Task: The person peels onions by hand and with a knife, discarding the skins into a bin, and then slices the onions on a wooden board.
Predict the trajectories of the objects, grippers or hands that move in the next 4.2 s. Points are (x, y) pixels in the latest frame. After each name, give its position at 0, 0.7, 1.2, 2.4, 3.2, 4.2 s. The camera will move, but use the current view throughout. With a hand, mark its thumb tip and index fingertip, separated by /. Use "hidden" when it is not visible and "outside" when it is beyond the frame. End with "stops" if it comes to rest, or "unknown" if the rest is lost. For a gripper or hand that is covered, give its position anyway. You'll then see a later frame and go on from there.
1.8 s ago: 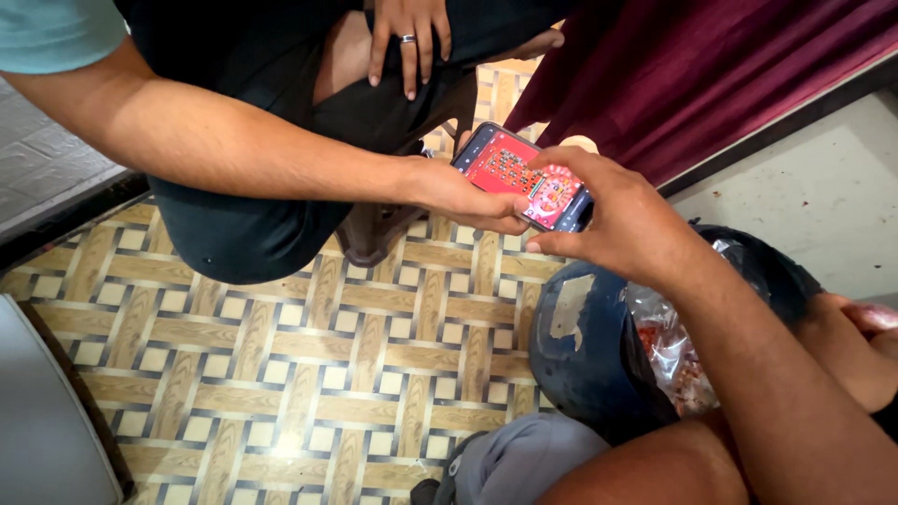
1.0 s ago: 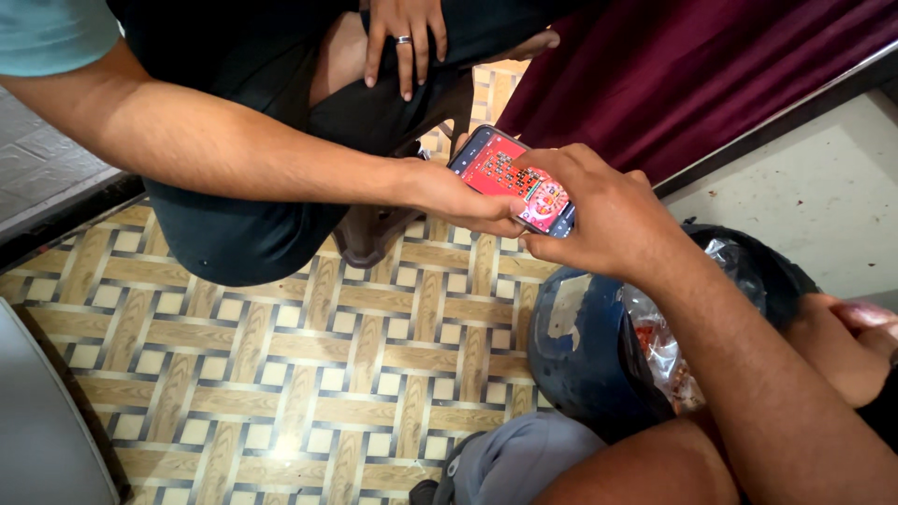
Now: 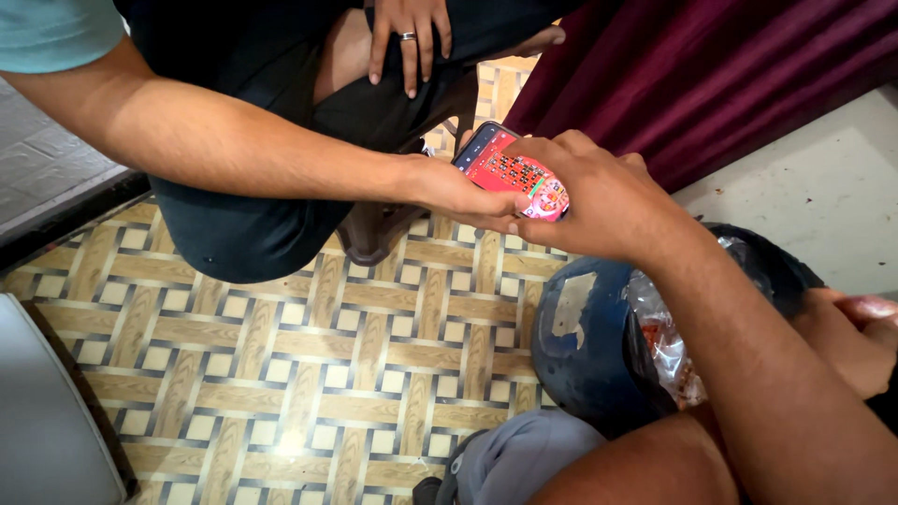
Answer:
red onion, later a half: (869, 307) (876, 309) hidden outside outside outside
left hand: (514, 186)/(537, 184) (654, 204)/(679, 227) (896, 283)/(873, 292) outside outside outside
right hand: (518, 233)/(515, 146) (521, 239)/(521, 127) (797, 151)/outside outside outside outside

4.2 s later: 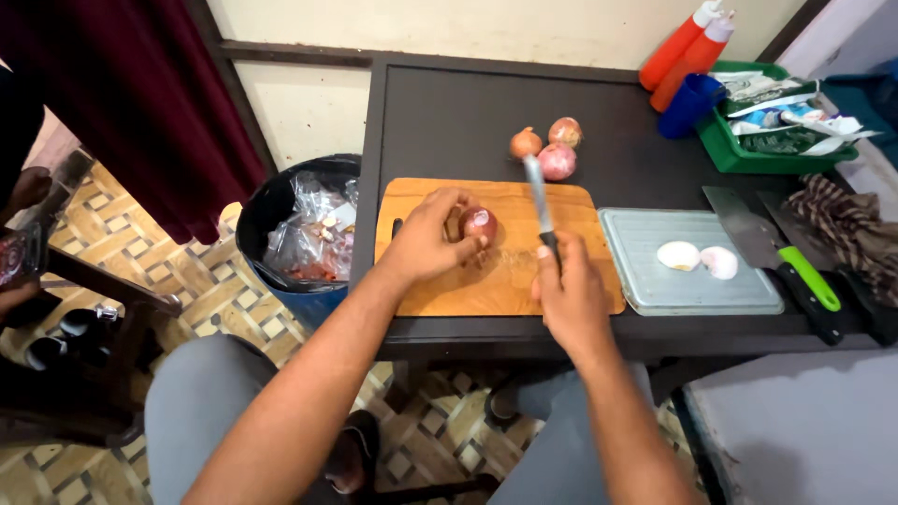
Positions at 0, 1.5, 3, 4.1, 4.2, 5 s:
red onion, later a half: (478, 224) (470, 228) (445, 208) (281, 162) (288, 166) (348, 173)
red onion half: hidden hidden (479, 213) (446, 206) stops
black-handled knife: (544, 222) hidden hidden (475, 215) stops
left hand: (481, 240)/(471, 202) (478, 239)/(473, 210) (436, 206)/(435, 179) (280, 164)/(279, 154) (279, 158)/(277, 152) (334, 164)/(336, 167)
right hand: (543, 252)/(548, 241) (484, 261)/(493, 248) (467, 215)/(489, 195) (277, 173)/(270, 117) (278, 165)/(270, 106) (6, 246)/outside

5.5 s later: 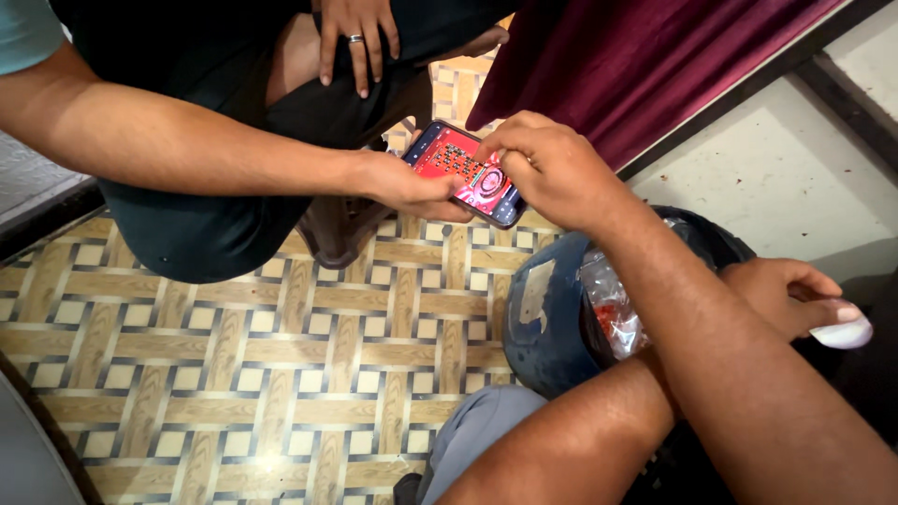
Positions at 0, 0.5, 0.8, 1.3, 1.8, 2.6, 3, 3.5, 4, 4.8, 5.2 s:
red onion, later a half: (843, 331) (852, 328) (850, 327) (815, 279) (781, 231) (862, 290) (846, 301) (845, 301) (835, 301) (850, 294) (849, 293)
left hand: (858, 315)/(829, 306) (866, 311)/(835, 303) (862, 311)/(835, 302) (796, 259)/(790, 249) (761, 215)/(750, 211) (851, 285)/(848, 260) (818, 307)/(826, 281) (801, 293)/(812, 275) (797, 288)/(779, 286) (809, 275)/(788, 273) (812, 288)/(820, 274)
right hand: (510, 153)/(485, 152) (505, 152)/(478, 149) (500, 145)/(475, 146) (664, 28)/(650, 13) (563, 191)/(543, 137) (856, 300)/(890, 271) (835, 313)/(867, 291) (844, 317)/(876, 294) (828, 318)/(858, 290) (849, 307)/(863, 283) (849, 303)/(866, 283)

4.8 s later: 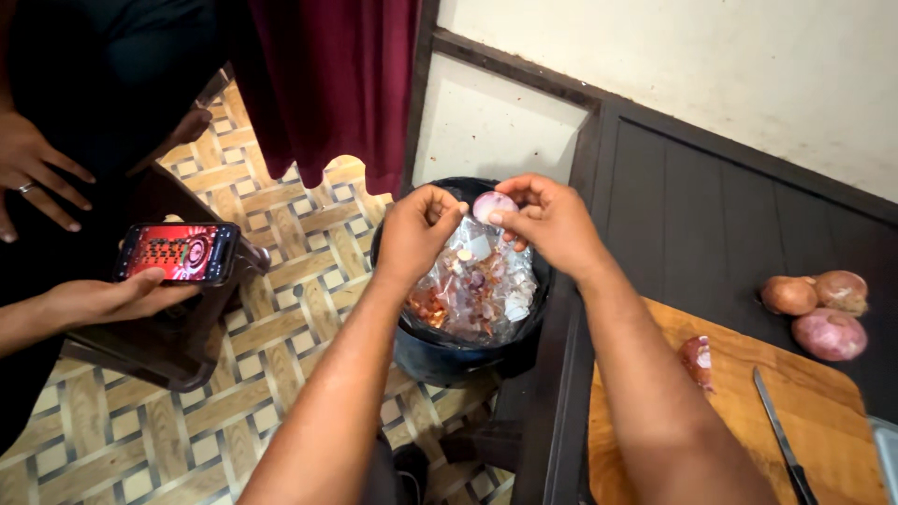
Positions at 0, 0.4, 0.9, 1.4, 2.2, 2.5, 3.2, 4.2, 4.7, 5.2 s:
red onion, later a half: (494, 208) (497, 206) (491, 208) (492, 197) (493, 197) (492, 196) (493, 193) (503, 165) (580, 242) (576, 273)
black-handled knife: (783, 442) (783, 442) (783, 442) (783, 442) (783, 442) (783, 442) (783, 442) (783, 442) (783, 442) (809, 368)
left hand: (464, 209)/(455, 214) (476, 216)/(478, 203) (469, 209)/(474, 206) (467, 205)/(468, 211) (467, 199)/(468, 209) (466, 196)/(466, 205) (476, 204)/(474, 210) (490, 193)/(503, 178) (564, 255)/(575, 221) (568, 286)/(582, 254)
right hand: (496, 217)/(499, 196) (497, 213)/(503, 194) (496, 214)/(499, 195) (497, 210)/(495, 169) (489, 223)/(492, 185) (490, 218)/(493, 190) (493, 210)/(492, 185) (514, 177)/(509, 166) (693, 349)/(744, 309) (811, 438)/(826, 416)

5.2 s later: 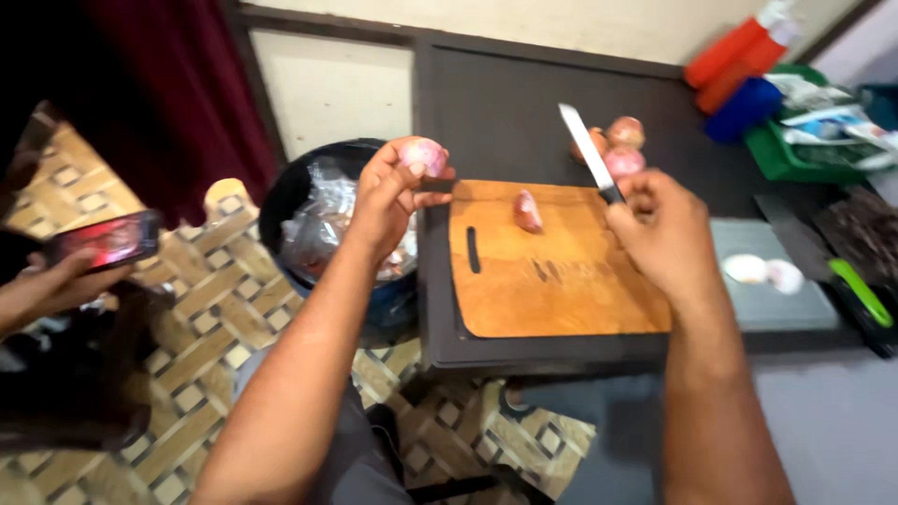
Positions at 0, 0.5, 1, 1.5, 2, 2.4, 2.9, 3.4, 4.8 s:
red onion, later a half: (422, 157) (280, 110) (276, 113) (272, 112) (293, 110) (284, 109) (275, 112) (295, 114) (278, 121)
black-handled knife: (599, 174) (370, 147) (331, 145) (333, 144) (335, 132) (347, 142) (333, 145) stops
left hand: (416, 166)/(424, 143) (268, 122)/(290, 112) (264, 125)/(284, 108) (259, 124)/(280, 106) (276, 122)/(303, 103) (269, 116)/(296, 103) (261, 123)/(289, 107) (277, 123)/(305, 108) (255, 128)/(283, 98)
right hand: (603, 212)/(610, 196) (365, 156)/(346, 123) (350, 173)/(332, 146) (353, 172)/(335, 143) (352, 163)/(335, 131) (364, 170)/(346, 142) (355, 175)/(334, 146) stops

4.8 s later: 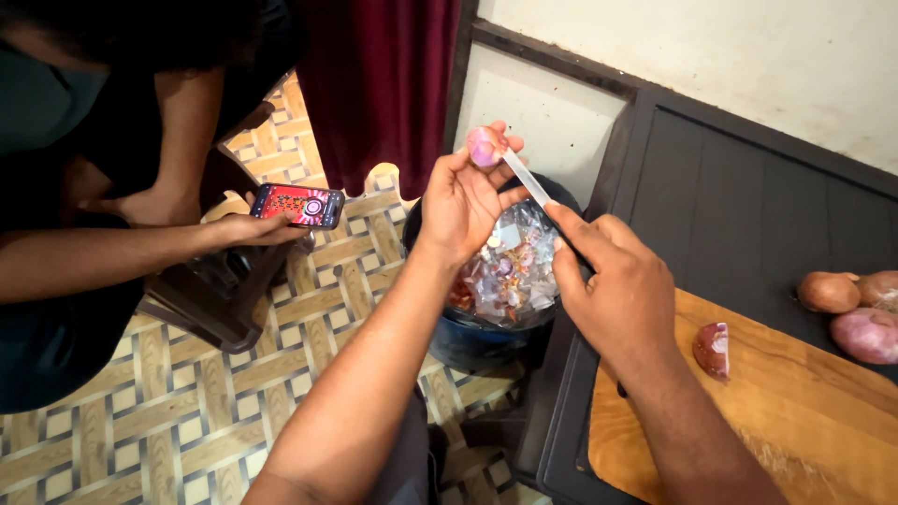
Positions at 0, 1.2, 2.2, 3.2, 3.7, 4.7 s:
red onion, later a half: (485, 146) (492, 149) (498, 153) (516, 155) (507, 162) (585, 217)
black-handled knife: (544, 202) (550, 208) (550, 210) (567, 200) (589, 206) (643, 172)
left hand: (462, 148)/(500, 124) (469, 137)/(506, 147) (485, 146)/(507, 142) (507, 164)/(517, 133) (496, 168)/(512, 136) (573, 233)/(587, 184)
right hand: (558, 244)/(549, 206) (564, 246)/(554, 206) (565, 247)/(555, 208) (571, 235)/(565, 191) (598, 226)/(592, 201) (666, 203)/(630, 180)

